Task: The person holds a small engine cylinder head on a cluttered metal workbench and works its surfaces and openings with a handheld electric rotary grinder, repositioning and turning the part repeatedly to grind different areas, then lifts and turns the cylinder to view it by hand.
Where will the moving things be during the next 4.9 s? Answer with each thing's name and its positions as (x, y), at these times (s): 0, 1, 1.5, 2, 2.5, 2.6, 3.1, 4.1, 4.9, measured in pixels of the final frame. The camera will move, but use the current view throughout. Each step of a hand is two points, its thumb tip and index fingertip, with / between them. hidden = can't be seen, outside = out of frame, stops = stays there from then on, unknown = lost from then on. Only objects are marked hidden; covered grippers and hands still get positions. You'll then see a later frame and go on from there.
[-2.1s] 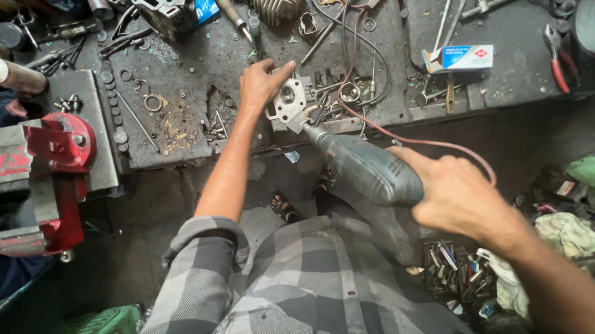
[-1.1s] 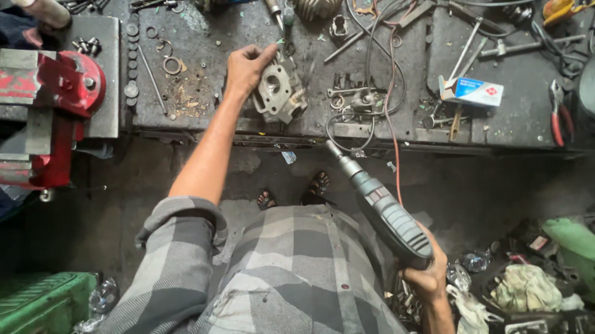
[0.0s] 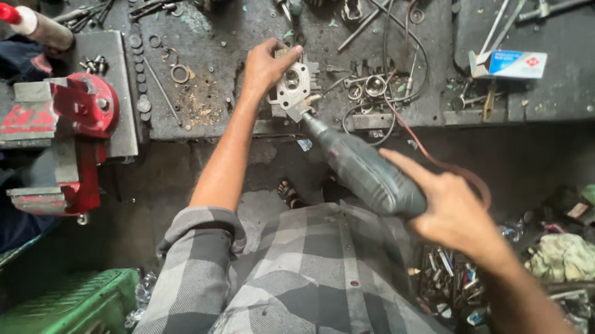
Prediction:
dark gray corded rotary grinder (drill): (366, 171) (376, 177) (391, 148) (407, 155) (386, 174) (381, 171) (386, 151) (376, 172) (390, 152)
left hand: (299, 51)/(283, 55) (287, 50)/(279, 54) (304, 51)/(289, 52) (296, 47)/(282, 52) (297, 46)/(282, 54) (298, 47)/(283, 54) (301, 43)/(283, 50) (296, 41)/(282, 45) (298, 37)/(283, 45)
right hand: (404, 212)/(383, 151) (410, 234)/(392, 205) (431, 195)/(403, 165) (453, 197)/(422, 166) (412, 233)/(394, 195) (408, 229)/(390, 191) (438, 193)/(402, 135) (414, 223)/(399, 192) (418, 191)/(394, 169)

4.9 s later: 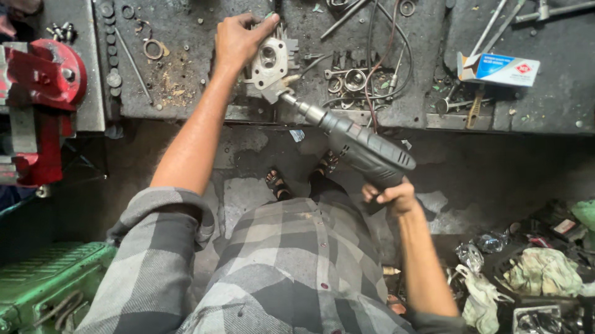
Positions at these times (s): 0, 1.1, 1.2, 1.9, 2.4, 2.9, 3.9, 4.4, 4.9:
dark gray corded rotary grinder (drill): (364, 150) (308, 176) (308, 179) (384, 121) (357, 149) (322, 164) (371, 142) (353, 147) (336, 165)
right hand: (388, 194)/(368, 169) (306, 212)/(326, 183) (308, 214)/(328, 183) (416, 184)/(403, 154) (375, 191)/(356, 171) (321, 208)/(314, 195) (387, 202)/(380, 169) (372, 192)/(353, 176) (333, 208)/(328, 195)

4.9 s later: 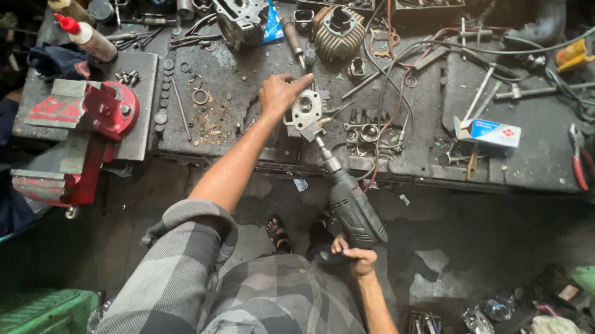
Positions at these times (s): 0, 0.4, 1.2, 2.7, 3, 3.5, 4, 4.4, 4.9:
small metal engine cylinder head: (307, 112) (304, 115) (306, 115) (322, 84) (305, 97) (275, 163) (318, 199) (319, 205) (324, 216)
dark gray corded rotary grinder (drill): (353, 206) (353, 204) (358, 196) (461, 197) (467, 195) (449, 153) (432, 122) (437, 129) (438, 127)
left hand: (311, 78)/(295, 81) (316, 82)/(299, 81) (314, 80)/(298, 81) (324, 106)/(322, 75) (304, 104)/(285, 81) (247, 156)/(256, 153) (294, 181)/(299, 180) (296, 188)/(305, 192) (304, 199)/(313, 198)
right hand: (351, 247)/(345, 234) (341, 247)/(345, 228) (377, 242)/(375, 188) (479, 264)/(465, 221) (486, 257)/(464, 214) (461, 197)/(481, 163) (438, 170)/(450, 137) (437, 169)/(449, 140) (441, 174)/(454, 141)

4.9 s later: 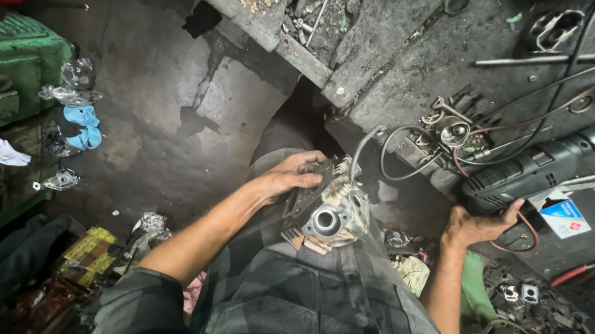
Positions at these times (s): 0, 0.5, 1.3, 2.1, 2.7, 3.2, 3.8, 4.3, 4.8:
small metal engine cylinder head: (327, 210) (322, 210) (327, 186) (313, 172) (408, 124) (443, 67) (428, 83) (446, 67) (457, 64)
dark gray corded rotary grinder (drill): (528, 173) (524, 177) (528, 172) (552, 160) stops
left hand: (319, 181)/(331, 171) (315, 181)/(330, 166) (328, 154)/(337, 147) (332, 156)/(341, 154) (399, 47)/(406, 86) (427, 121)/(458, 8) (417, 123)/(453, 35) (452, 105)/(464, 21) (465, 99)/(464, 28)
right hand: (470, 208)/(522, 203) (471, 205)/(523, 206) (465, 212)/(533, 203) (340, 202)/(355, 154) (415, 146)/(459, 125) (458, 86)/(484, 69) outside outside outside

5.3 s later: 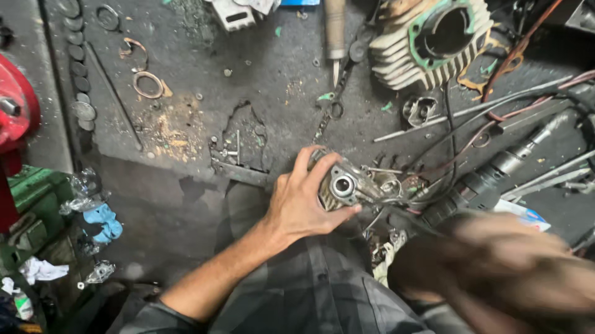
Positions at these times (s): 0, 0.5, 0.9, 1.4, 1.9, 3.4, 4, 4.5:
small metal engine cylinder head: (340, 186) (339, 190) (338, 195) (342, 197) (343, 197) (339, 205) (344, 202) hidden
long green-handled screwdriver: (418, 223) (432, 233) (425, 241) (416, 252) (394, 260) outside outside hidden
left hand: (355, 210)/(338, 156) (350, 216)/(340, 161) (349, 222)/(344, 167) (348, 226)/(347, 170) (348, 223)/(350, 168) (353, 230)/(324, 170) (350, 227)/(325, 170) (338, 210)/(333, 161)
right hand: (487, 271)/(480, 260) (502, 295)/(490, 281) (435, 287)/(431, 273) (476, 325)/(464, 301) outside/(439, 304) outside (357, 313)/(380, 306) (311, 255)/(327, 267)

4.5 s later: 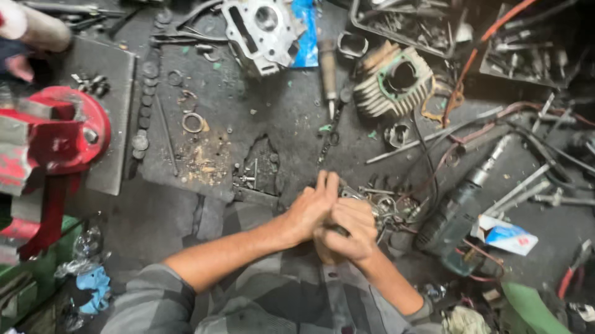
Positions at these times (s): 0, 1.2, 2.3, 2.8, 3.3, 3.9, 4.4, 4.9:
small metal engine cylinder head: hidden (317, 185) (321, 179) (323, 178) (320, 178) (326, 182) stops
long green-handled screwdriver: hidden (424, 242) (371, 179) (339, 191) (346, 200) (364, 215) (374, 215) (388, 228)
left hand: (343, 217)/(335, 176) (316, 209)/(304, 162) (311, 204)/(298, 152) (314, 200)/(300, 148) (308, 200)/(299, 147) (325, 211)/(319, 154) (332, 218)/(321, 168) (332, 214)/(322, 165)
right hand: (324, 232)/(338, 238) (446, 269)/(432, 265) (341, 186)/(357, 186) (383, 231)/(383, 219) (333, 219)/(347, 205) (343, 222)/(362, 216) (379, 240)/(396, 233) (378, 236)/(391, 230)

